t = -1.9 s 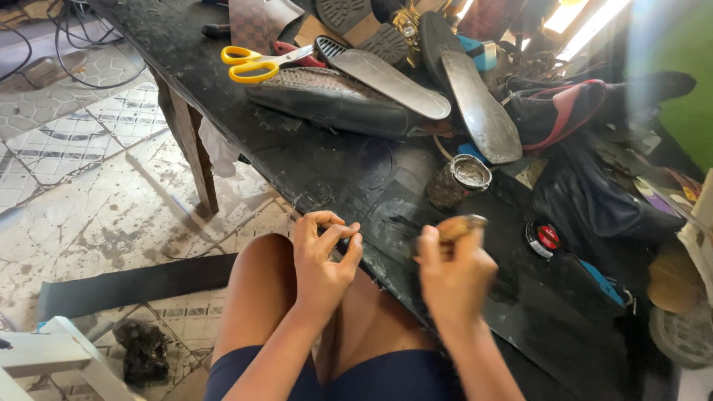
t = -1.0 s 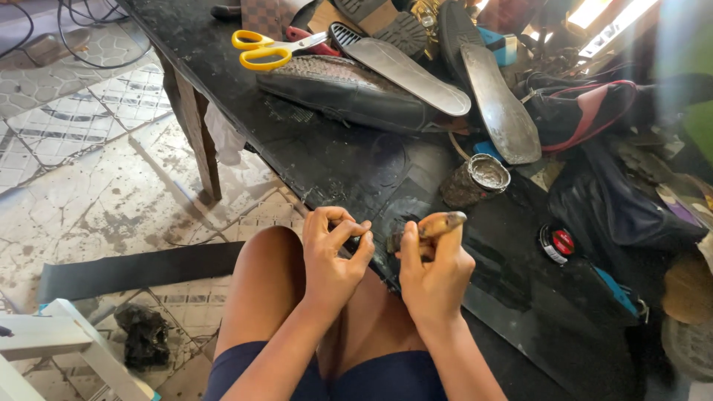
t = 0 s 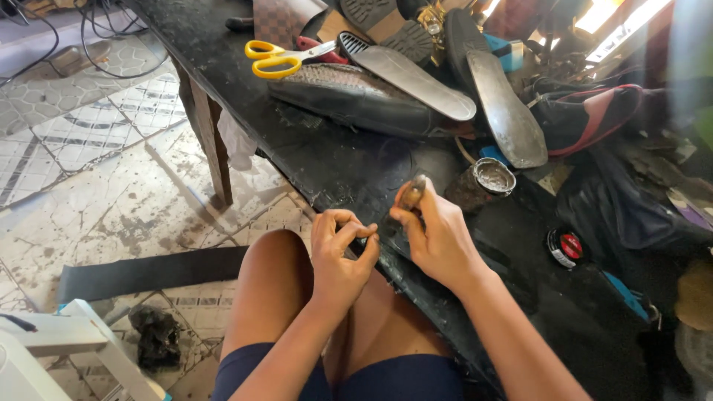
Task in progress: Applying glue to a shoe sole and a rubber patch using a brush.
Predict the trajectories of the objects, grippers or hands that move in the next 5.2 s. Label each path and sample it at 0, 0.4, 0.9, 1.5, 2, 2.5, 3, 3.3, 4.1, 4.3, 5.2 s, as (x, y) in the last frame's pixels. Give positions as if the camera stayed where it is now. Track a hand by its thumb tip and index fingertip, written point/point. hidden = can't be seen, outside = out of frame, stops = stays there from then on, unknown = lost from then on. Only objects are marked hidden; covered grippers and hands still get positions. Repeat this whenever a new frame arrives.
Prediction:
wooden-handled glue brush: (408, 200) (400, 213) (467, 225) (553, 281) (482, 250) (448, 208) (436, 190) (432, 189) (416, 178) (410, 176) (577, 225)
right hand: (401, 210)/(408, 199) (399, 221)/(402, 209) (453, 243)/(459, 232) (535, 270)/(550, 275) (464, 240)/(477, 245) (438, 197)/(445, 200) (421, 199)/(432, 187) (416, 197)/(425, 186) (406, 185)/(418, 174) (402, 183)/(413, 173) (571, 220)/(579, 217)

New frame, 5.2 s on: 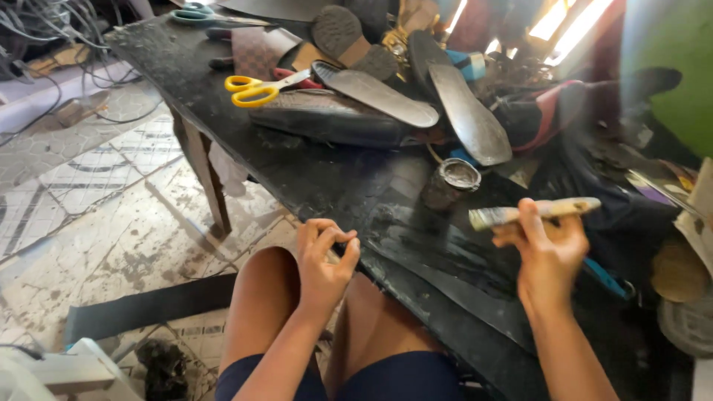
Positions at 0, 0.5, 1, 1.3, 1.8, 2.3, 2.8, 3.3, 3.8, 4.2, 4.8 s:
wooden-handled glue brush: (533, 212) (556, 273) (467, 222) (479, 205) (552, 270) (492, 246) (599, 242) (538, 304) (431, 248) (560, 198) (578, 276)
right hand: (527, 208)/(534, 204) (547, 262)/(553, 267) (454, 214)/(471, 218) (496, 199)/(488, 200) (538, 266)/(547, 265) (482, 237)/(492, 243) (605, 230)/(603, 237) (532, 289)/(539, 301) (425, 237)/(430, 245) (585, 194)/(573, 194) (577, 259)/(591, 263)

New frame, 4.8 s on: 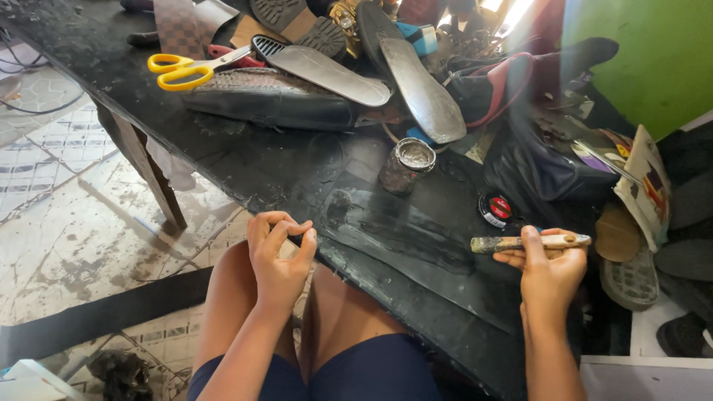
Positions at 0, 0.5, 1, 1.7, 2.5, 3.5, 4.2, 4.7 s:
wooden-handled glue brush: (530, 243) (443, 201) (518, 223) (463, 197) (371, 169) (334, 178) (378, 194) (373, 170)
right hand: (529, 227)/(542, 229) (438, 187)/(452, 189) (511, 207)/(518, 217) (471, 191)/(463, 187) (363, 166)/(379, 157) (324, 188)/(328, 177) (367, 205)/(371, 196) (361, 177)/(374, 162)

